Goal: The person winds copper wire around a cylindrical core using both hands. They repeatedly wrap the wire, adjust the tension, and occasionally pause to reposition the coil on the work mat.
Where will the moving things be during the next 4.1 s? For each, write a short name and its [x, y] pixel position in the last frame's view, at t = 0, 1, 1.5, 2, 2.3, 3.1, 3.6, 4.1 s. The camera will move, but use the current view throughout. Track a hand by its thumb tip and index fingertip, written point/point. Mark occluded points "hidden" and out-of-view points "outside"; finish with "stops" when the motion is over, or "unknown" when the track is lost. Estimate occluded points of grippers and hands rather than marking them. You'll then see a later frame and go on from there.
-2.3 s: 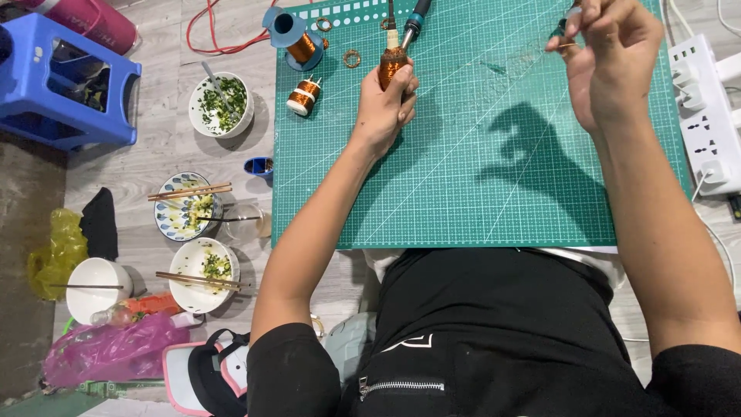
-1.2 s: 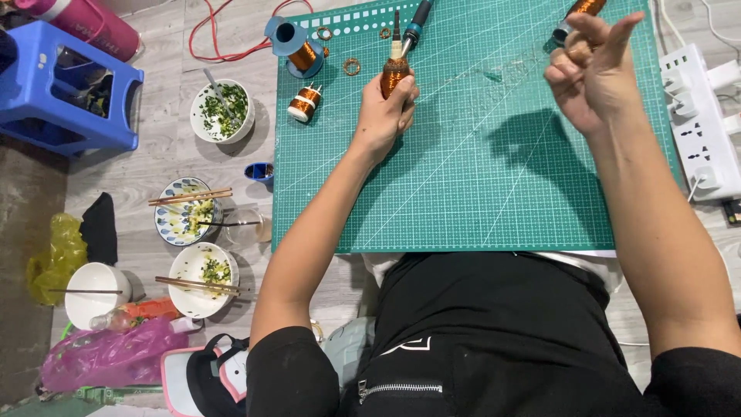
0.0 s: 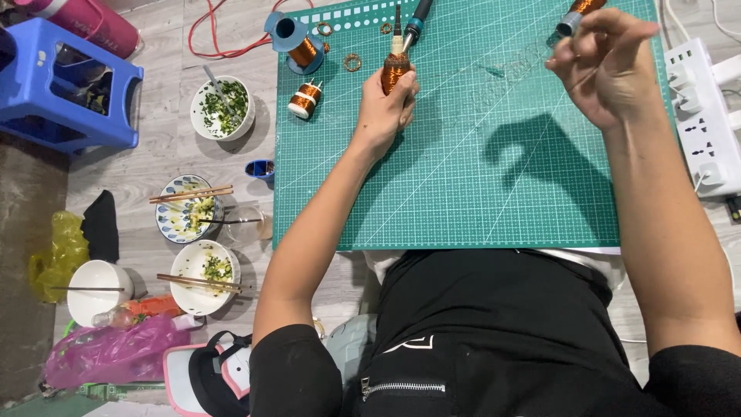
copper-wound armature core with shaft: [395, 72] [397, 75] [385, 67] [329, 51] [326, 52] [450, 142] [515, 226] [505, 199]
left hand: [414, 74]/[415, 72] [417, 76]/[417, 77] [407, 68]/[403, 77] [349, 53]/[352, 45] [348, 55]/[349, 47] [467, 170]/[458, 158] [511, 250]/[535, 231] [503, 222]/[507, 203]
right hand: [651, 31]/[593, 26] [677, 15]/[618, 3] [580, 124]/[572, 72] [615, 170]/[589, 172] [645, 140]/[622, 168] [623, 144]/[603, 154] [610, 134]/[587, 128] [690, 103]/[674, 84]

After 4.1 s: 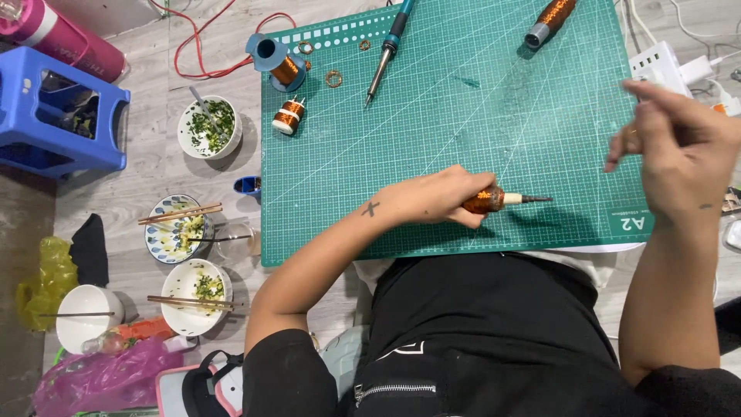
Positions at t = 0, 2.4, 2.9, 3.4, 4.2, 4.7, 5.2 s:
copper-wound armature core with shaft: [483, 200] [415, 141] [224, 87] [332, 124] [405, 104] [440, 165] [431, 123]
left hand: [482, 223]/[485, 204] [427, 158]/[424, 152] [241, 103]/[241, 84] [351, 148]/[351, 134] [420, 123]/[422, 96] [432, 160]/[433, 145] [422, 126]/[412, 107]
right hand: [644, 103]/[628, 86] [718, 163]/[708, 117] [644, 181]/[628, 198] [604, 169]/[636, 124] [443, 122]/[444, 133] [460, 118]/[476, 129] [457, 138]/[449, 144]

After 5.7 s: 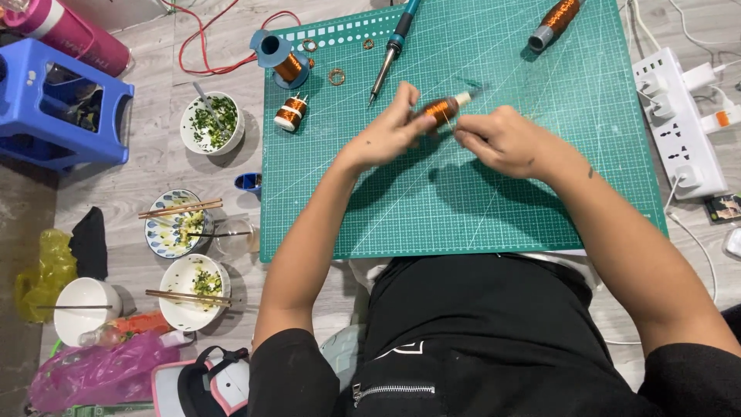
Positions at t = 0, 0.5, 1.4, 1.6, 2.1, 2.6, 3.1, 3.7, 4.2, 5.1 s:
copper-wound armature core with shaft: [438, 114] [442, 168] [441, 122] [433, 110] [449, 163] [436, 114] [440, 99] [443, 108] [451, 106] [425, 102]
left hand: [431, 115]/[422, 103] [433, 163]/[428, 144] [431, 125]/[424, 110] [424, 113]/[414, 97] [433, 163]/[433, 136] [429, 120]/[427, 89] [446, 109]/[441, 84] [456, 121]/[447, 104] [447, 105]/[458, 93] [442, 97]/[447, 102]
right hand: [464, 134]/[457, 141] [463, 122]/[463, 139] [469, 129]/[480, 149] [465, 136]/[463, 143] [469, 139]/[460, 139] [475, 133]/[465, 134] [467, 126]/[461, 137] [468, 124]/[467, 130] [469, 117]/[478, 144] [460, 114]/[459, 74]

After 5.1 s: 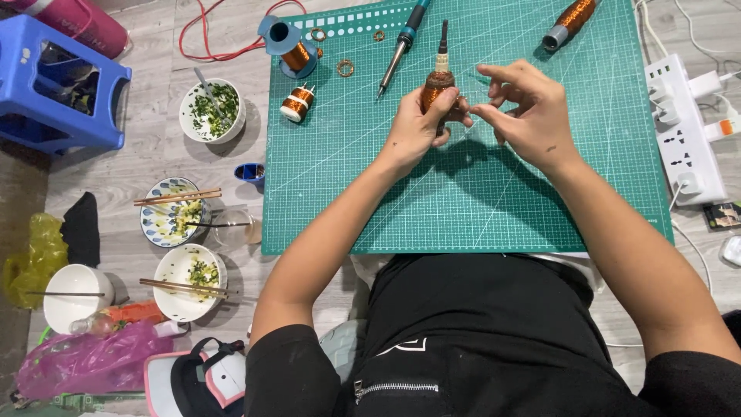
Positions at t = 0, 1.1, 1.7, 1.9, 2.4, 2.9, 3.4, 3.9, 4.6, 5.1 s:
copper-wound armature core with shaft: [438, 95] [437, 95] [438, 94] [435, 93] [436, 94] [398, 74] [379, 65] [436, 121] [450, 142] [452, 128]
left hand: [456, 91]/[459, 96] [443, 83]/[458, 92] [445, 86]/[457, 94] [443, 84]/[454, 90] [446, 87]/[455, 98] [414, 66]/[414, 80] [400, 62]/[392, 75] [453, 133]/[449, 123] [442, 143]/[447, 122] [450, 135]/[444, 117]
right hand: [473, 109]/[476, 67] [484, 106]/[482, 97] [499, 104]/[488, 102] [494, 102]/[486, 98] [497, 96]/[487, 98] [504, 118]/[496, 117] [469, 128]/[459, 126] [469, 147]/[453, 128] [469, 136]/[470, 134] [464, 129]/[468, 127]

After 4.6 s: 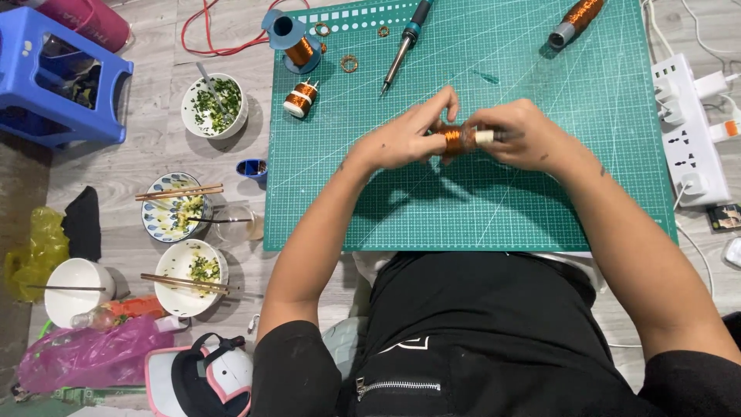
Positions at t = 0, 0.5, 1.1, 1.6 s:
copper-wound armature core with shaft: [453, 140] [455, 126] [460, 101] [460, 166]
left hand: [445, 141]/[450, 119] [453, 132]/[447, 115] [449, 109]/[437, 88] [450, 163]/[450, 145]
right hand: [472, 134]/[473, 132] [467, 127]/[471, 125] [480, 119]/[474, 117] [476, 122]/[480, 124]

